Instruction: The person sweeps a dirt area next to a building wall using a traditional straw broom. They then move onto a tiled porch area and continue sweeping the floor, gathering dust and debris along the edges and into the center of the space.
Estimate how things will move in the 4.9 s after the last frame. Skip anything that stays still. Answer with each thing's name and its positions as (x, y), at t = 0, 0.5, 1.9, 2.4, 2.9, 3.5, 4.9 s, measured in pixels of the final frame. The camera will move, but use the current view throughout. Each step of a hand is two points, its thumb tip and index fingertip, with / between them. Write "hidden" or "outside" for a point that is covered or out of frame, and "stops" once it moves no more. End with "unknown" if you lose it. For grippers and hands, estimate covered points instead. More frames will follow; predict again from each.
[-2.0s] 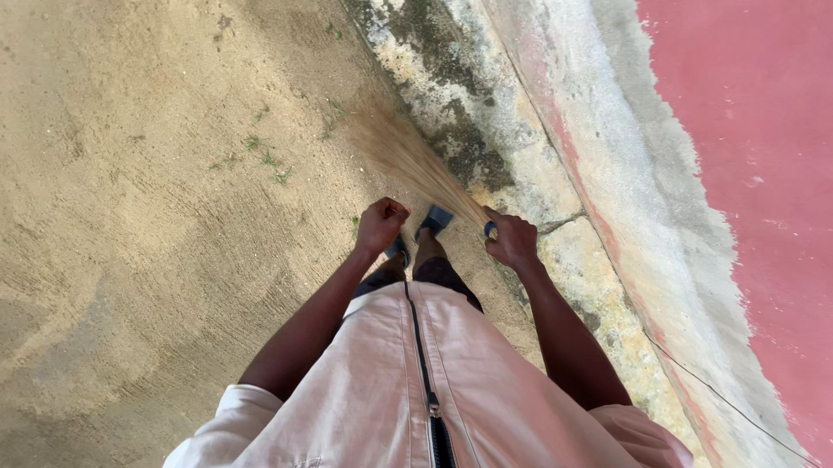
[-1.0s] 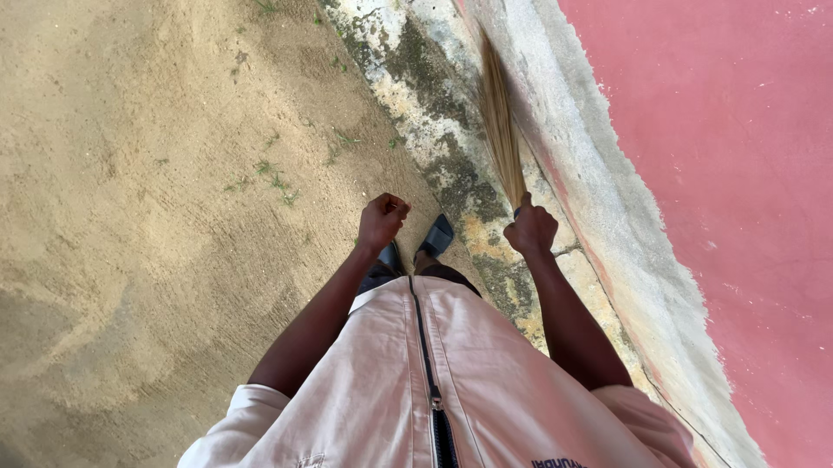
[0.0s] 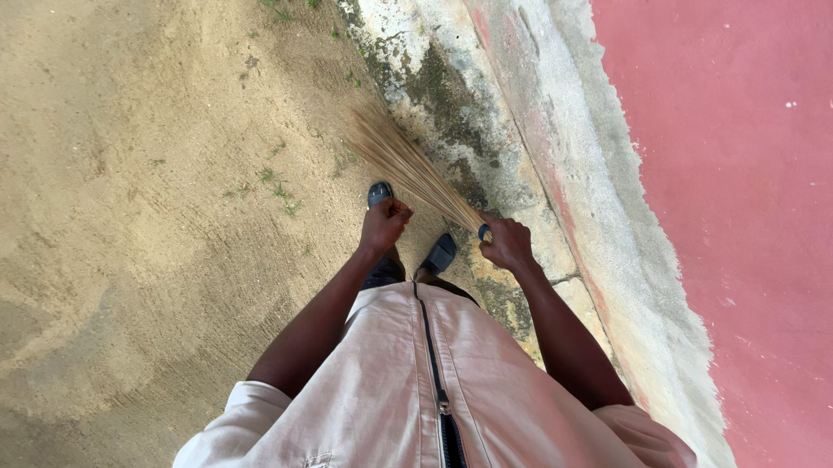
straw broom: (420, 178) (430, 151) (397, 163) (429, 207) (481, 179) (414, 192) (388, 87)
left hand: (413, 208)/(406, 213) (384, 185)/(378, 188) (382, 192)/(379, 199) (388, 234)/(384, 237) (365, 255)/(360, 256) (340, 247)/(338, 249) (352, 134)/(350, 141)
right hand: (488, 248)/(480, 212) (465, 225)/(465, 194) (457, 235)/(452, 199) (466, 276)/(464, 242) (481, 264)/(501, 236) (438, 277)/(453, 245) (449, 161)/(449, 125)

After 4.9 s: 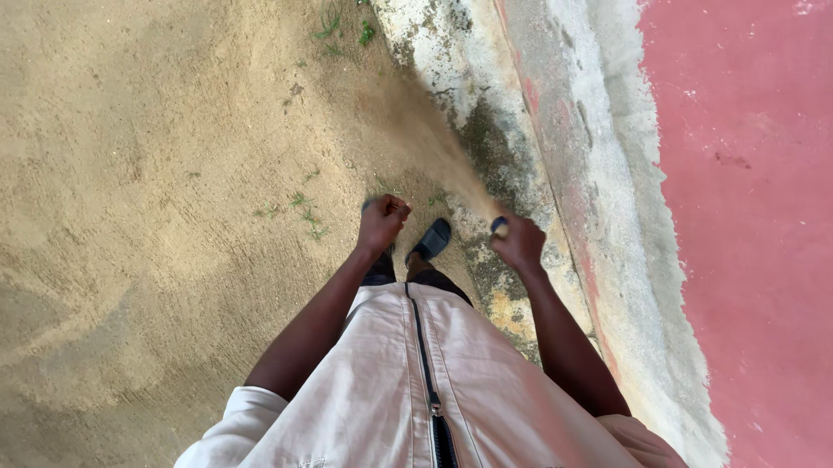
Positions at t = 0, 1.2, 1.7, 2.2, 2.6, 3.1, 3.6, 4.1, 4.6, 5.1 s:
straw broom: (445, 160) (411, 88) (400, 75) (418, 64) (448, 60) (415, 92) (421, 117) (424, 66) (430, 4) outside
left hand: (409, 206)/(405, 211) (385, 97)/(380, 105) (374, 94)/(369, 102) (369, 99)/(364, 107) (373, 100)/(367, 108) (370, 110)/(364, 117) (373, 142)/(368, 149) (342, 101)/(338, 111) (288, 27)/(286, 38) outside/(269, 4)
right hand: (495, 237)/(500, 202) (465, 173)/(470, 136) (464, 162)/(460, 119) (469, 158)/(471, 116) (481, 154)/(488, 114) (457, 175)/(458, 139) (457, 194)/(456, 159) (433, 148)/(445, 122) (404, 95)/(426, 81) (407, 52)/(424, 42)

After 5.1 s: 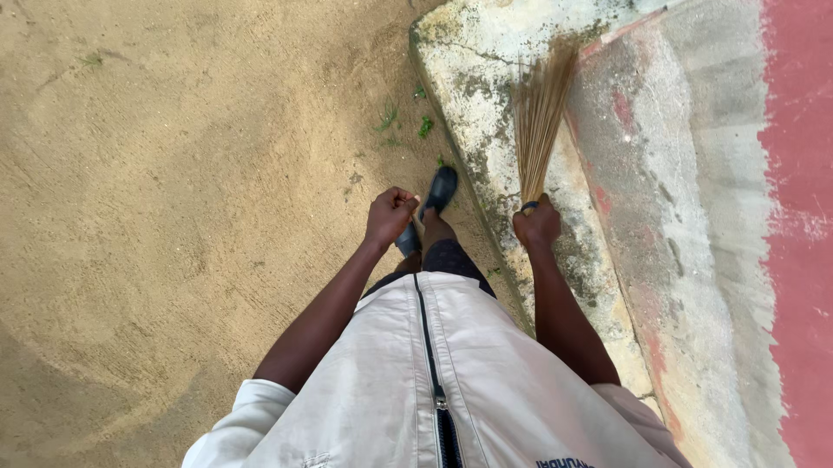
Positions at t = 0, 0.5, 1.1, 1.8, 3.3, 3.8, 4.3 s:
straw broom: (538, 133) (510, 80) (479, 47) outside outside outside outside
left hand: (416, 199)/(412, 204) (427, 149)/(421, 157) (434, 102)/(428, 110) (367, 21)/(362, 30) outside outside outside
right hand: (522, 218)/(534, 205) (514, 184)/(530, 157) (506, 152)/(517, 118) (453, 102)/(484, 83) (433, 14)/(455, 37) outside outside

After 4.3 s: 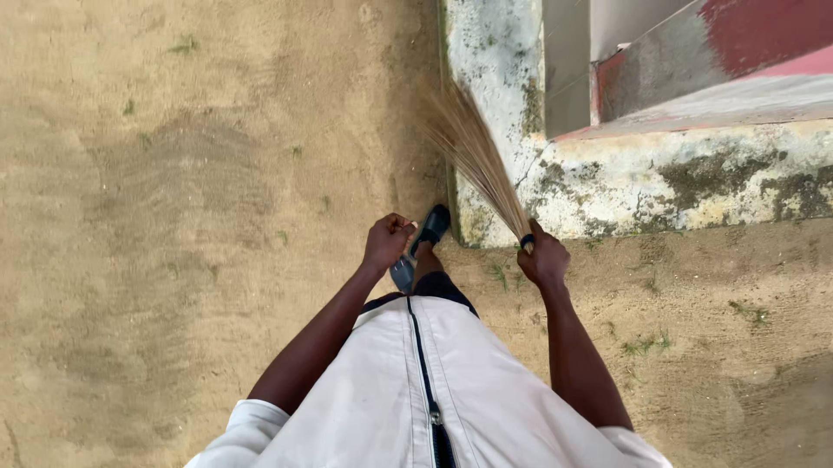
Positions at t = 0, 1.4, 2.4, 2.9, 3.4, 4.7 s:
straw broom: (484, 169) (478, 100) (514, 45) (413, 21) (511, 25) outside
left hand: (413, 226)/(410, 230) (418, 137)/(412, 145) (389, 52)/(385, 63) (404, 36)/(399, 46) (432, 21)/(426, 33) outside
right hand: (526, 252)/(532, 221) (508, 178)/(516, 150) (502, 135)/(523, 119) (475, 97)/(476, 62) (514, 106)/(527, 75) (494, 24)/outside

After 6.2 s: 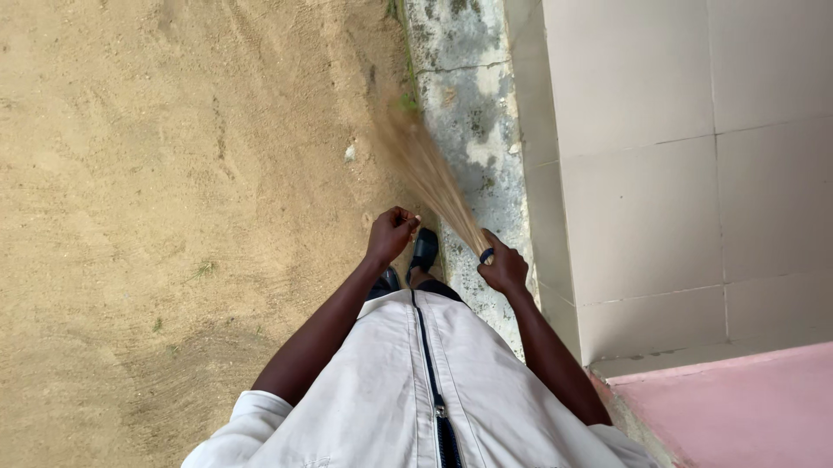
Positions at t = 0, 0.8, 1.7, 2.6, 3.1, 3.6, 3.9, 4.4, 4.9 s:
straw broom: (439, 186) (480, 152) (453, 140) (436, 84) (397, 84) (490, 50) (428, 27) (433, 11) outside
left hand: (417, 218)/(413, 223) (421, 199)/(414, 205) (392, 174)/(388, 182) (374, 133)/(371, 141) (369, 110)/(367, 119) (390, 65)/(385, 76) (394, 51)/(389, 64) (394, 25)/(389, 40) outside/(361, 5)
right hand: (487, 269)/(488, 229) (497, 242)/(509, 202) (467, 220)/(476, 185) (458, 181)/(472, 141) (445, 152)/(446, 119) (479, 136)/(503, 110) (471, 106)/(475, 74) (464, 92)/(468, 60) (439, 53)/(462, 32)

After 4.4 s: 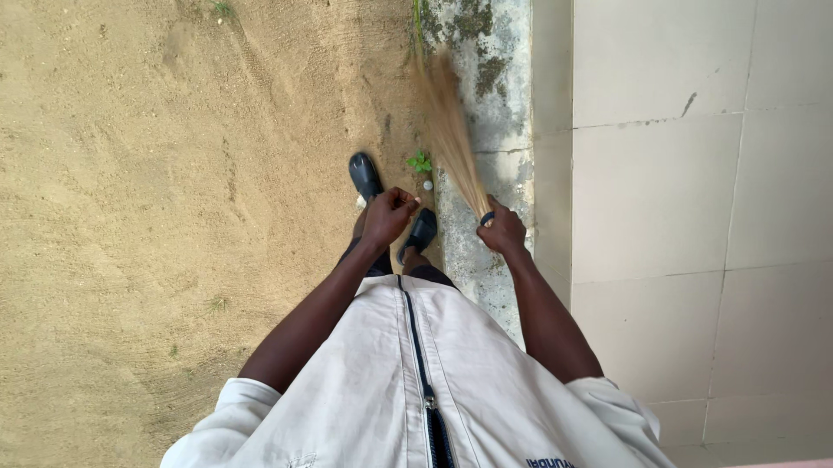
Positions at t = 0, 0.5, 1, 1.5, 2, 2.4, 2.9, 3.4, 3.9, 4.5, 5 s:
straw broom: (457, 143) (477, 108) (492, 58) outside outside outside outside outside outside outside outside
left hand: (420, 196)/(414, 203) (391, 154)/(387, 163) (357, 101)/(353, 109) (348, 72)/(344, 82) (362, 5)/(358, 18) outside outside outside outside outside outside
right hand: (482, 229)/(489, 192) (461, 191)/(485, 163) (451, 153)/(484, 130) (453, 116)/(485, 84) (445, 91)/(451, 45) (450, 61)/(466, 31) outside outside outside outside outside

